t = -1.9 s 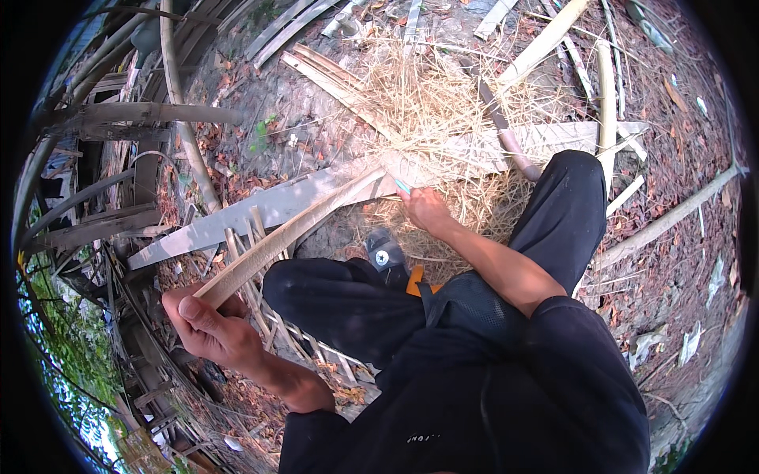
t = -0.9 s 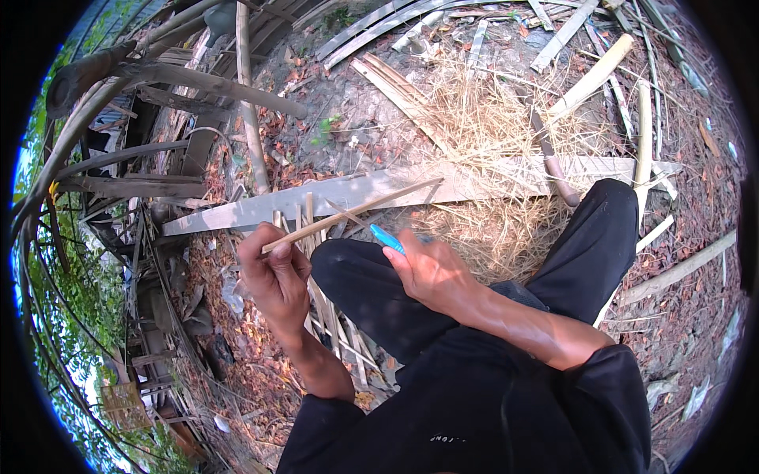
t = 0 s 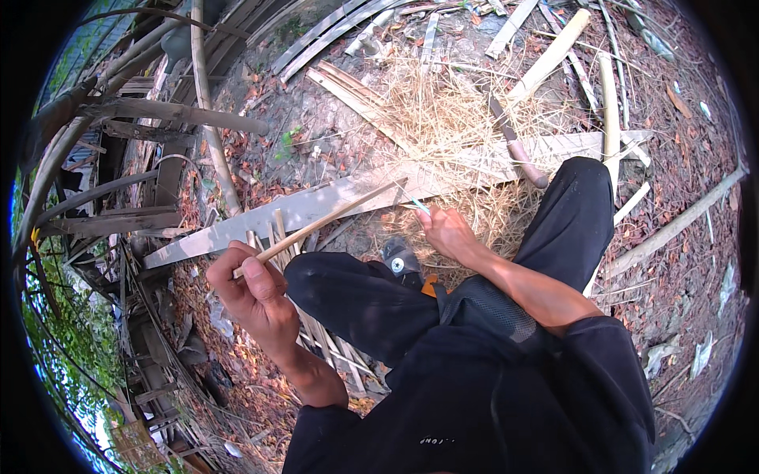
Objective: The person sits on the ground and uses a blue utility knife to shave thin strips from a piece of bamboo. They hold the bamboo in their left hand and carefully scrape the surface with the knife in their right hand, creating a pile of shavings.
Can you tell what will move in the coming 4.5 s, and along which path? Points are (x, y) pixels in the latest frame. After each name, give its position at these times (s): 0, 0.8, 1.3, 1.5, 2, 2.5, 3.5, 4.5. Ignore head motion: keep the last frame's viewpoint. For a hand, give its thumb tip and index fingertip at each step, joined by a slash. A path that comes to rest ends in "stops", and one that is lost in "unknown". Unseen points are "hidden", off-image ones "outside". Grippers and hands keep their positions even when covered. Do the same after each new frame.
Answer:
blue utility knife: (419, 205) (430, 187) (410, 184) (422, 187) (267, 294) (422, 262) (414, 195) (425, 189)
pale shaved bamboo strip: (323, 220) (333, 184) (321, 189) (304, 203) (257, 263) (269, 287) (308, 196) (320, 190)
left hand: (247, 261)/(247, 258) (233, 210)/(233, 212) (229, 211)/(230, 215) (212, 235)/(216, 240) (186, 303)/(202, 291) (193, 322)/(209, 314) (215, 233)/(232, 232) (212, 231)/(227, 229)
right hand: (420, 213)/(432, 218) (423, 193)/(434, 192) (414, 192)/(424, 192) (425, 195)/(436, 201) (281, 319)/(309, 317) (424, 278)/(440, 276) (415, 204)/(427, 211) (422, 197)/(436, 198)

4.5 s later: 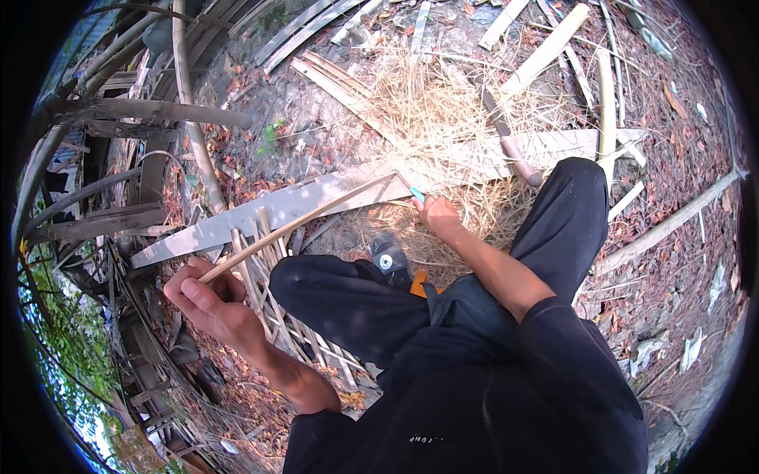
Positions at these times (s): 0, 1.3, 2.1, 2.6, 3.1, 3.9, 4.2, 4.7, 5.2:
blue utility knife: (415, 193) (264, 336) (368, 238) (421, 194) (434, 204) (409, 206) (418, 193) (418, 197) (232, 322)
pale shaved bamboo strip: (299, 220) (234, 358) (263, 275) (358, 246) (414, 304) (298, 245) (303, 220) (283, 236) (216, 292)
left hand: (180, 281)/(197, 272) (147, 372)/(167, 367) (157, 296)/(173, 291) (208, 256)/(233, 262) (277, 324)/(293, 323) (175, 287)/(201, 290) (171, 273)/(196, 277) (165, 291)/(189, 285) (143, 323)/(167, 324)
right hand: (412, 203)/(427, 203) (279, 364)/(306, 356) (371, 265)/(397, 261) (427, 215)/(433, 207) (433, 212)/(444, 213) (410, 214)/(423, 215) (423, 202)/(430, 203) (415, 212)/(431, 209) (241, 344)/(278, 340)

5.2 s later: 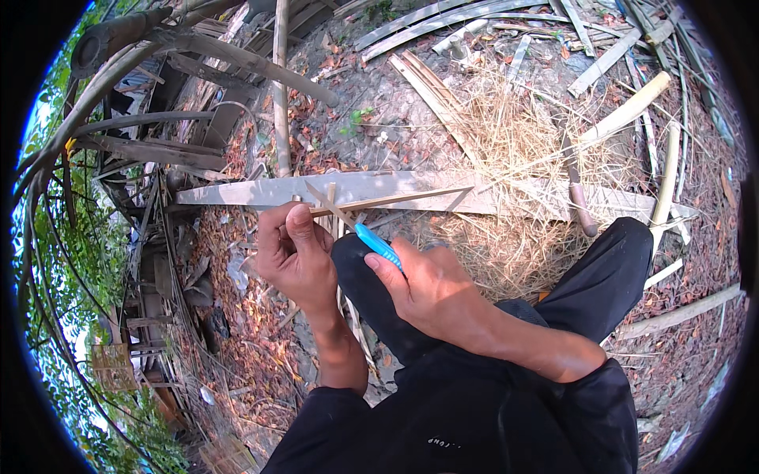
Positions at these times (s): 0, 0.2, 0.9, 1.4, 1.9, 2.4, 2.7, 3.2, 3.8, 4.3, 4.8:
blue utility knife: (369, 238) (447, 219) (411, 239) (427, 231) (444, 245) (472, 268) (474, 259) (507, 232) (506, 211) (514, 196) (510, 194)
pale shaved bamboo strip: (389, 199) (377, 202) (406, 214) (446, 196) (471, 196) (489, 205) (501, 201) (505, 192) (516, 180) (496, 159) (464, 141)
left hand: (289, 203)/(307, 217) (275, 209)/(292, 212) (307, 228)/(298, 216) (346, 193)/(342, 177) (376, 189)/(372, 173) (396, 206)/(395, 189) (410, 198)/(412, 179) (421, 190)/(422, 168) (426, 164)/(430, 147) (408, 144)/(408, 126) (368, 120)/(365, 110)
right hand: (376, 258)/(402, 267) (445, 233)/(459, 246) (417, 261)/(442, 274) (441, 281)/(462, 285) (455, 288)/(477, 300) (483, 308)/(502, 322) (488, 293)/(501, 310) (511, 263)/(523, 283) (507, 223)/(509, 232) (513, 208)/(515, 224) (511, 198)/(517, 212)

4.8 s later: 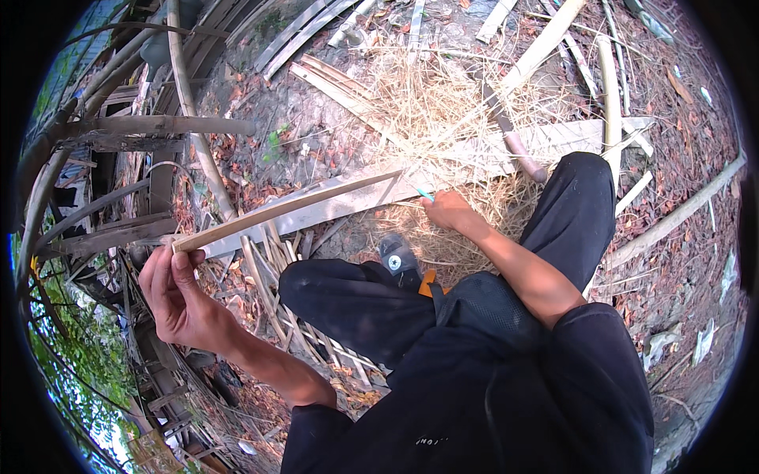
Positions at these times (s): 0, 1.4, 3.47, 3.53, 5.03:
blue utility knife: (423, 193) (424, 179) (424, 123) (438, 108) (458, 82)
weathered bamboo strip with a node: (346, 98) (346, 98) (346, 98) (346, 98) (361, 102)
left hand: (172, 255)/(169, 242) (179, 249)/(173, 235) (308, 131)/(299, 134) (339, 118)/(329, 118) (372, 116)/(375, 106)
right hand: (423, 199)/(438, 208) (419, 194)/(434, 193) (419, 137)/(439, 160) (432, 119)/(448, 146) (454, 92)/(463, 114)

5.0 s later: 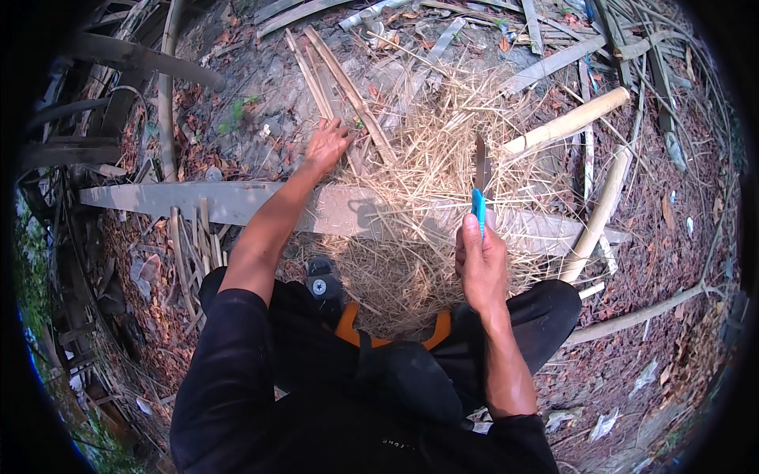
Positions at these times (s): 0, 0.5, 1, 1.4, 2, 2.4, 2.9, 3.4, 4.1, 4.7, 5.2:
blue utility knife: (478, 203) (466, 212) (469, 219) (470, 234) (310, 381) hidden hidden hidden hidden outside outside
weathered bamboo strip with a node: (336, 116) (317, 119) (323, 128) (323, 140) (134, 221) (238, 467) hidden hidden outside outside outside
left hand: (340, 148)/(349, 136) (283, 85)/(296, 64) (327, 148)/(324, 133) (345, 162)/(317, 147) (131, 360)/(137, 349) (231, 413)/(211, 409) unknown
right hand: (467, 219)/(460, 249) (454, 234)/(451, 264) (458, 243)/(456, 269) (459, 256)/(456, 279) (263, 412)/(291, 372) unknown

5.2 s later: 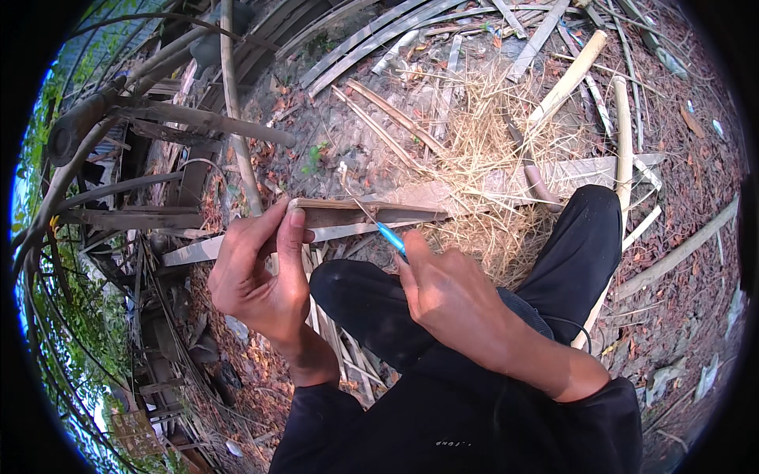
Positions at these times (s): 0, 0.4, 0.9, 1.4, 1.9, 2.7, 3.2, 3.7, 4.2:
blue utility knife: (388, 233) (410, 238) (485, 229) (394, 242) (424, 218) (415, 219) (464, 227) (445, 222) (460, 207)
weathered bamboo strip with a node: (368, 213) (386, 235) (374, 231) (369, 232) (330, 237) (355, 229) (358, 256) (376, 231) (377, 217)
left hand: (301, 212)/(289, 199) (310, 236)/(296, 226) (285, 229)/(276, 214) (287, 240)/(280, 228) (256, 251)/(249, 240) (286, 255)/(277, 251) (280, 280)/(272, 274) (302, 241)/(293, 235) (303, 237)/(295, 231)
right hand: (406, 268)/(419, 252) (415, 274)/(431, 267) (484, 245)/(493, 250) (404, 258)/(418, 259) (424, 231)/(434, 232) (418, 228)/(429, 227) (466, 236)/(475, 239) (448, 226)/(457, 228) (458, 216)/(466, 218)

